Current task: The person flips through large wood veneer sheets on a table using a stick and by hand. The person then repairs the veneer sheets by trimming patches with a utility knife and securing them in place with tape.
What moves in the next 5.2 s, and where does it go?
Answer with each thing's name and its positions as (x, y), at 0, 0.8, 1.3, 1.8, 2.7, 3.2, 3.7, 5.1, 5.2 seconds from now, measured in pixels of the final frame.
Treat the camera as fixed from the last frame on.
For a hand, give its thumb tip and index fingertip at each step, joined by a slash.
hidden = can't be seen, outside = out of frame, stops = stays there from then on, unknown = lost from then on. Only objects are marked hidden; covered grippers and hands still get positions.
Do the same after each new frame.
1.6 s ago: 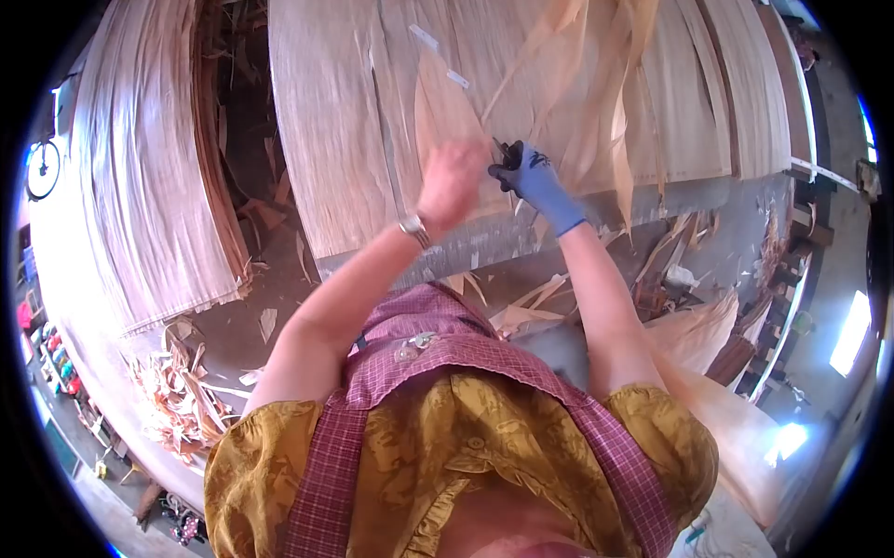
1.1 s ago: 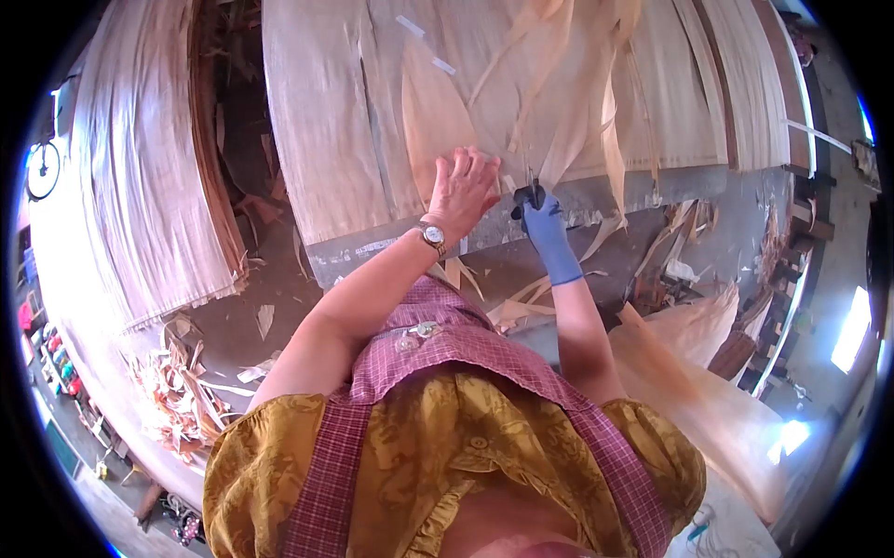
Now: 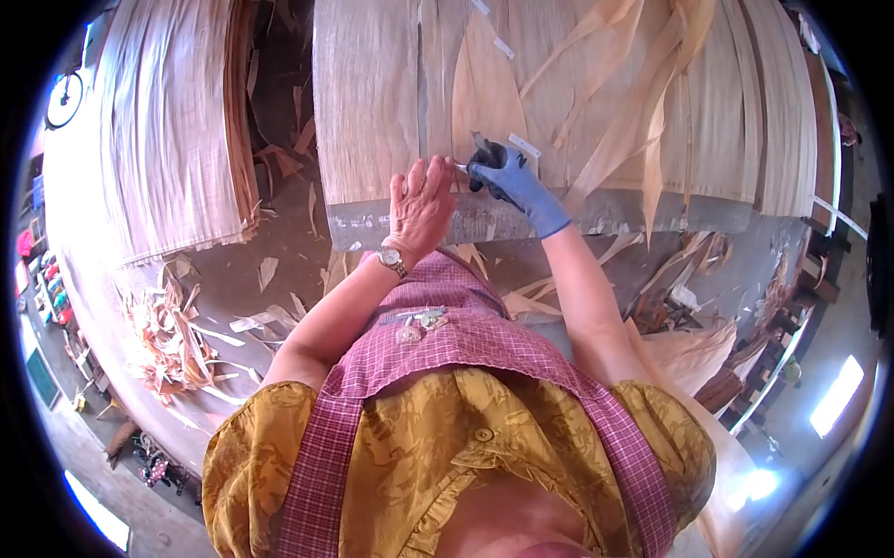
utility knife: (483, 146) (489, 145) (485, 152) (486, 53) (652, 114) (663, 210) (722, 125) (470, 338) (469, 336)
long tapered veneer strip: (657, 63) (657, 63) (657, 63) (657, 63) outside (729, 26) outside (440, 108) (441, 114)
left hand: (450, 201)/(450, 162) (452, 202)/(457, 166) (467, 206)/(463, 164) (471, 191)/(467, 145) (497, 148)/(505, 108) (637, 67)/(637, 51) outside outside outside
right hand: (472, 166)/(476, 168) (476, 163)/(478, 166) (474, 162)/(482, 159) (465, 68)/(473, 71) (645, 106)/(652, 111) (656, 200)/(662, 201) (704, 108)/(742, 129) (460, 335)/(466, 333) (461, 334)/(465, 331)

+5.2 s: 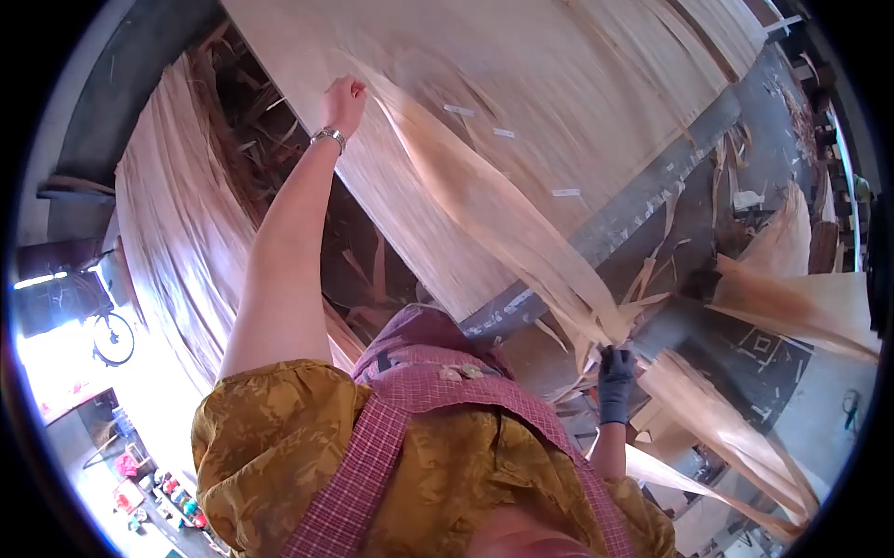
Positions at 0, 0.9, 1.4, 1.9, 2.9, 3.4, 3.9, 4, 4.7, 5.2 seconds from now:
utility knife: (615, 352) (554, 350) (546, 352) (557, 336) (500, 300) (559, 291) (546, 259) (537, 261) stops
long tapered veneer strip: (496, 209) (450, 196) (428, 213) (432, 218) (425, 202) (412, 180) (412, 180) (412, 180) (424, 177) (428, 176)
left hand: (359, 90)/(359, 85) (355, 71)/(362, 52) (491, 229)/(506, 206) (500, 225)/(505, 209) (517, 265)/(545, 254) (519, 264)/(545, 255) (510, 246)/(531, 229) (489, 211)/(506, 193) (412, 119)/(410, 115) (425, 128)/(422, 92)
right hand: (609, 354)/(610, 351) (540, 347)/(547, 342) (532, 346)/(542, 339) (547, 337)/(557, 330) (493, 304)/(512, 302) (537, 298)/(564, 291) (522, 263)/(540, 267) (510, 255)/(532, 262) stops

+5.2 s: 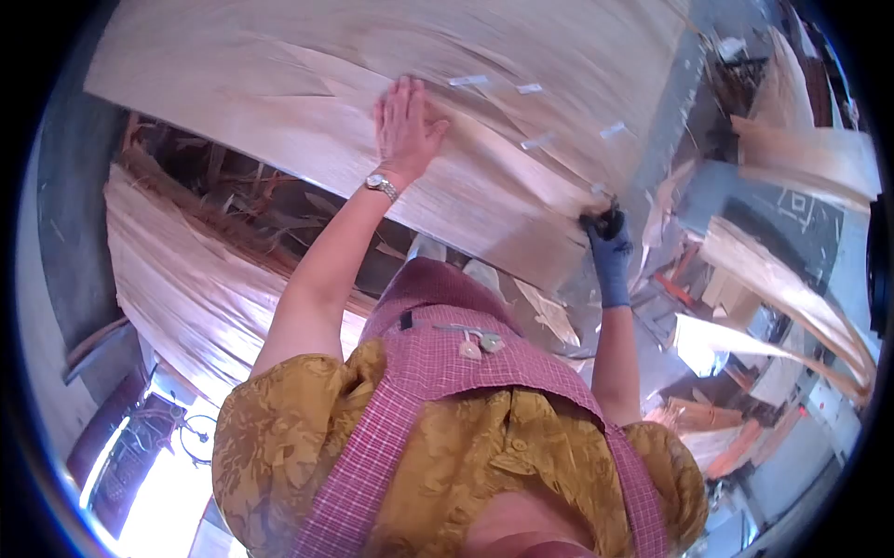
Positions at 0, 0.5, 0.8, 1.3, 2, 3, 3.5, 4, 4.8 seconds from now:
utility knife: (612, 211) (524, 149) (533, 147) (337, 73) (347, 88) (493, 201) (582, 242) (529, 150) (358, 67)
long tapered veneer strip: (440, 146) (449, 148) (411, 136) (411, 136) (411, 136) (446, 151) (442, 157) (442, 147) (425, 129)
left hand: (444, 119)/(422, 80) (441, 118)/(413, 78) (344, 79)/(322, 55) (314, 74)/(294, 51) (319, 76)/(308, 53) (397, 102)/(381, 79) (396, 102)/(386, 79) (390, 105)/(379, 80) (359, 84)/(312, 42)
right hand: (587, 219)/(606, 215) (517, 168)/(526, 160) (526, 163)/(531, 158) (345, 87)/(359, 79) (354, 109)/(367, 98) (505, 221)/(507, 206) (592, 254)/(597, 241) (539, 175)/(540, 163) (361, 76)/(367, 63)

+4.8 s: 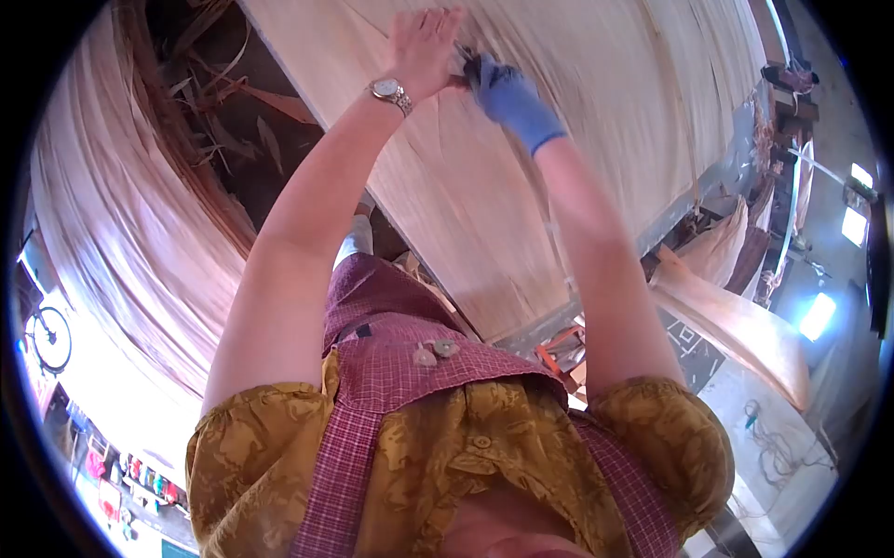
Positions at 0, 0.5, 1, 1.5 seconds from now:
utility knife: (468, 61) (521, 177) (549, 244) (571, 336)
long tapered veneer strip: (454, 146) (456, 179) stops
left hand: (463, 82)/(465, 7) (475, 111)/(496, 69) (499, 183)/(515, 134) (500, 182)/(513, 135)
right hand: (466, 74)/(476, 64) (522, 195)/(533, 187) (547, 260)/(552, 254) (568, 342)/(570, 338)

